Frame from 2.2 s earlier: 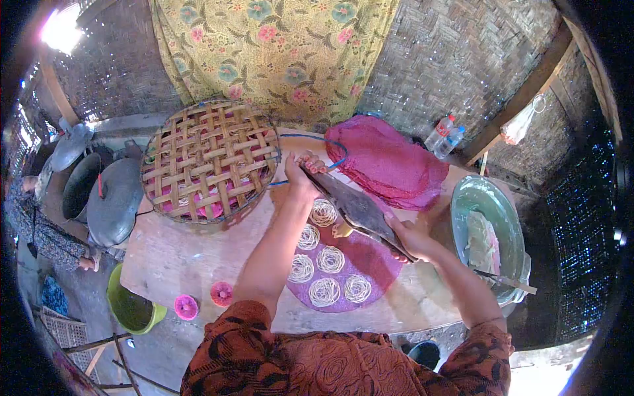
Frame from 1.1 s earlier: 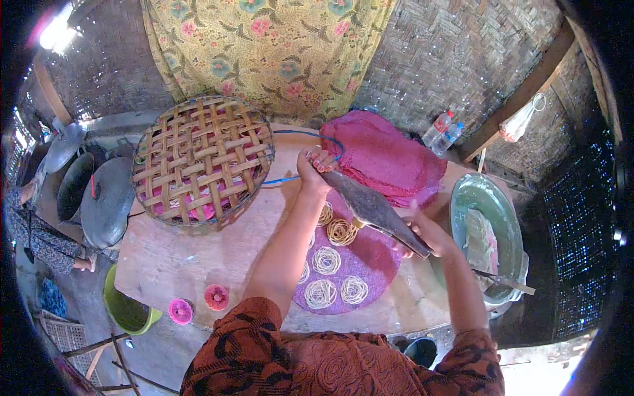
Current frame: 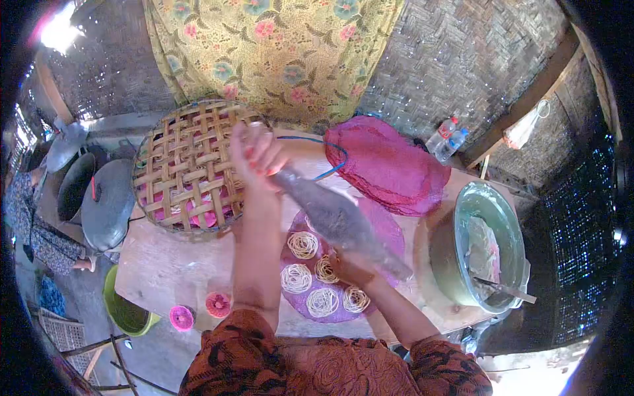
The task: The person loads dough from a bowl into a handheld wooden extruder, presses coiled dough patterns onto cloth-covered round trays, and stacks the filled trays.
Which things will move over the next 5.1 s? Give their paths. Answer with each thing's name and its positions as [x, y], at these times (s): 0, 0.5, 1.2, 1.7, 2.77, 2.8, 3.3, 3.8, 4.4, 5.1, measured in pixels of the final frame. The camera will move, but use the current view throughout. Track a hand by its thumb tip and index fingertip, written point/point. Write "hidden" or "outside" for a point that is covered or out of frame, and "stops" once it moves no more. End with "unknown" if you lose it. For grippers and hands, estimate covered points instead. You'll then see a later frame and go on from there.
wooden extruder half with plunger: [337, 218] [281, 316] [256, 371] [257, 366] [316, 335] [314, 346] outside [485, 384] [553, 339] [443, 354]
wooden extruder half with brass barrel: [327, 234] [287, 287] [220, 367] [222, 362] [293, 324] [284, 325] [348, 335] [311, 376] hidden outside
long dough spatula: [503, 289] [503, 289] [503, 289] [503, 289] [503, 289] [503, 289] [503, 289] [504, 290] [505, 292] [480, 332]
left hand: [236, 125]/[242, 153] [142, 256]/[172, 287] [116, 349]/[171, 376] [116, 337]/[169, 368] [326, 346]/[341, 331] [328, 346]/[344, 330] [354, 386]/[362, 373] [344, 382]/[345, 364] unknown
right hand: [330, 256]/[330, 246] [325, 333]/[320, 310] [356, 248]/[348, 240] [354, 251]/[352, 239] [360, 333]/[361, 325] [360, 332]/[362, 324] outside [540, 362]/[550, 352] [518, 296]/[524, 287] [507, 336]/[504, 329]

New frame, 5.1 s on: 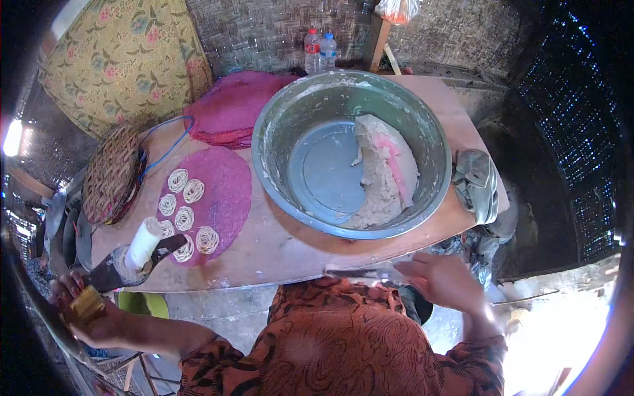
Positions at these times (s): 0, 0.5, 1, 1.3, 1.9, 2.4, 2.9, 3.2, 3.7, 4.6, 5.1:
wooden extruder half with plunger: [129, 265] [122, 255] [119, 250] [120, 273] [138, 119] [240, 108] [234, 96] [231, 90] [229, 80] [222, 62] [283, 26]
wooden extruder half with brass barrel: [67, 317] [59, 300] [66, 288] [73, 307] [252, 116] [376, 97] [368, 57] [333, 27] [349, 23] [343, 47] outside
long dough spatula: [371, 273] [438, 218] [354, 130] [358, 143] [433, 147] [426, 100] [434, 4] [412, 68] [384, 85] [448, 72] [520, 92]
left hand: [64, 307]/[56, 293] [60, 288]/[50, 275] [65, 268]/[68, 270] [70, 291]/[66, 281] [234, 91]/[234, 73] [382, 110]/[372, 68] [395, 63]/[382, 30] [350, 35]/[334, 10] [359, 32]/[347, 4] [364, 57]/[351, 28] outside
right hand: [412, 282]/[404, 269] [502, 228]/[489, 211] [365, 154]/[362, 145] [377, 168]/[375, 164] [499, 174]/[482, 154] [469, 139]/[464, 105] [470, 113]/[483, 60] [440, 153]/[439, 112] [416, 149]/[415, 114] [523, 146]/[517, 93] [576, 185]/[579, 149]

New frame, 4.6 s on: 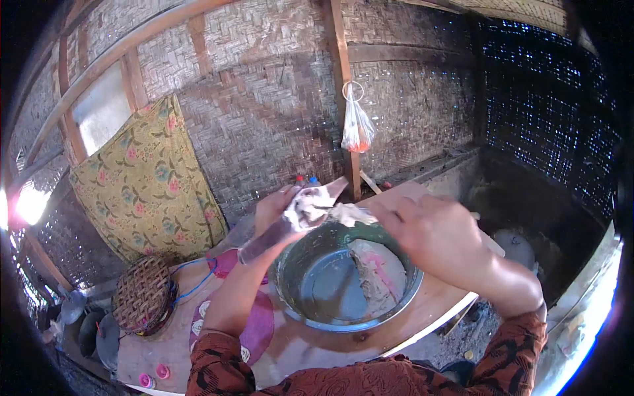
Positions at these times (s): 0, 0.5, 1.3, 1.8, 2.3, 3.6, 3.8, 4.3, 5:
wooden extruder half with plunger: [243, 230] [271, 208] [292, 242] [302, 192] [324, 174] [265, 246] [247, 241] [244, 223] [300, 296]
wooden extruder half with brass barrel: [307, 210] [242, 146] [233, 166] [212, 174] [268, 190] [326, 184] [302, 182] [251, 174] [226, 303]
long dough spatula: [352, 214] [403, 197] [338, 222] [350, 218] [342, 220] [336, 182] [347, 198] [394, 289] [413, 275]
left hand: [320, 213]/[309, 197] [273, 157]/[268, 154] [234, 160]/[239, 166] [216, 157]/[222, 159] [296, 165]/[292, 162] [332, 189]/[328, 179] [310, 185]/[301, 177] [262, 174]/[248, 165] [220, 289]/[233, 284]
right hand: [403, 231]/[384, 207] [475, 219]/[457, 199] [390, 219]/[368, 213] [380, 241]/[373, 226] [365, 249]/[358, 238] [377, 241]/[365, 205] [387, 250]/[374, 223] [411, 280]/[406, 274] [308, 287]/[290, 293]

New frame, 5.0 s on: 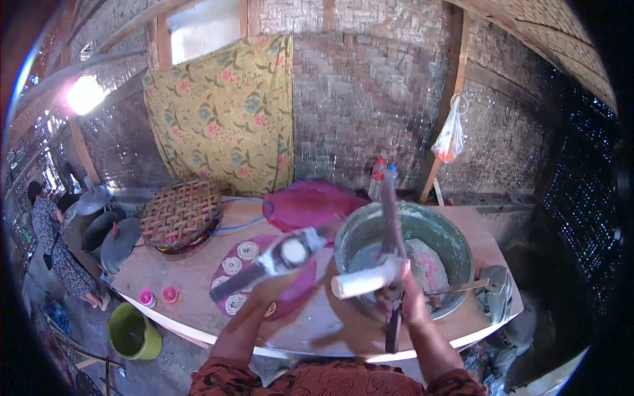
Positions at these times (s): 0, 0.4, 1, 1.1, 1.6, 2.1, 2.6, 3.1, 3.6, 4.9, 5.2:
wooden extruder half with plunger: [391, 269] [280, 246] [211, 204] [215, 203] [222, 208] [220, 206] [221, 211] [240, 207] [244, 203] [272, 193] [272, 202]
wooden extruder half with brass barrel: [292, 252] [271, 286] [221, 224] [224, 222] [233, 220] [234, 220] [235, 220] [250, 226] [242, 242] [256, 211] [265, 214]
left hand: [294, 237]/[306, 236] [284, 306]/[295, 287] [226, 220]/[213, 232] [227, 218]/[215, 231] [238, 217]/[228, 229] [239, 217]/[228, 232] [240, 220]/[230, 232] [254, 222]/[242, 237] [254, 254]/[253, 254] [249, 169]/[260, 167] [247, 187]/[256, 182]
right hand: [408, 264]/[377, 264] [277, 282]/[288, 231] [229, 257]/[228, 242] [224, 256]/[224, 240] [232, 249]/[234, 232] [240, 254]/[245, 242] [241, 257]/[243, 242] [259, 257]/[261, 255] [367, 360]/[361, 357] [275, 204]/[270, 227] [274, 210]/[275, 225]

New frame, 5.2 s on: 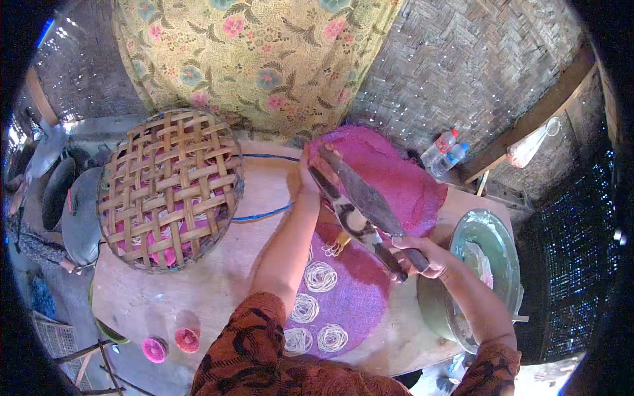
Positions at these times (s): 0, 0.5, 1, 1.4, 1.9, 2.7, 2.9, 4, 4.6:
wooden extruder half with plunger: [369, 201] [376, 202] [366, 210] [395, 221] [380, 284] [382, 304] [371, 289] [412, 318] [393, 312]
wooden extruder half with brass barrel: [354, 222] [358, 220] [353, 227] [362, 242] [359, 296] [364, 317] [357, 306] [397, 330] [379, 323]
left hand: [299, 145]/[320, 142] [302, 126]/[323, 129] [304, 141]/[323, 146] [315, 117]/[347, 125] [313, 193]/[334, 205] [310, 204]/[335, 223] [314, 199]/[332, 219] [355, 225]/[369, 246] [347, 224]/[357, 244]
right hand: [396, 239]/[382, 253] [404, 252]/[393, 262] [389, 254]/[382, 263] [428, 264]/[392, 272] [407, 319]/[390, 335] [411, 340]/[398, 347] [394, 329]/[389, 337] [437, 349]/[425, 363] [413, 341]/[406, 349]

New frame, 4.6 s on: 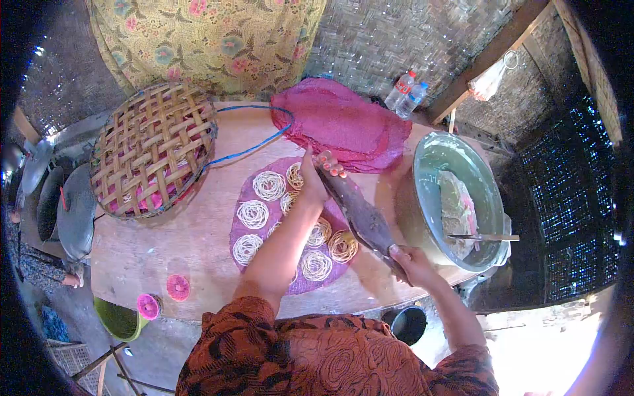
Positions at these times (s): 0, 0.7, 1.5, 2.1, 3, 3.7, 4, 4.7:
wooden extruder half with plunger: [367, 220] [342, 161] [343, 164] [360, 168] [372, 181] [369, 197] [369, 195] [317, 219]
wooden extruder half with brass barrel: [355, 233] [334, 176] [337, 179] [351, 183] [363, 196] [363, 212] [363, 212] [315, 238]
left hand: [308, 144]/[320, 159] [278, 101]/[286, 114] [274, 111]/[282, 124] [292, 107]/[298, 122] [300, 117]/[304, 130] [309, 135]/[310, 147] [312, 137]/[312, 149] [217, 106]/[223, 131]
right hand: [393, 248]/[390, 263] [374, 174]/[374, 204] [377, 171]/[384, 201] [394, 175]/[397, 213] [406, 186]/[413, 216] [420, 216]/[383, 216] [407, 216]/[370, 221] [363, 221]/[365, 205]

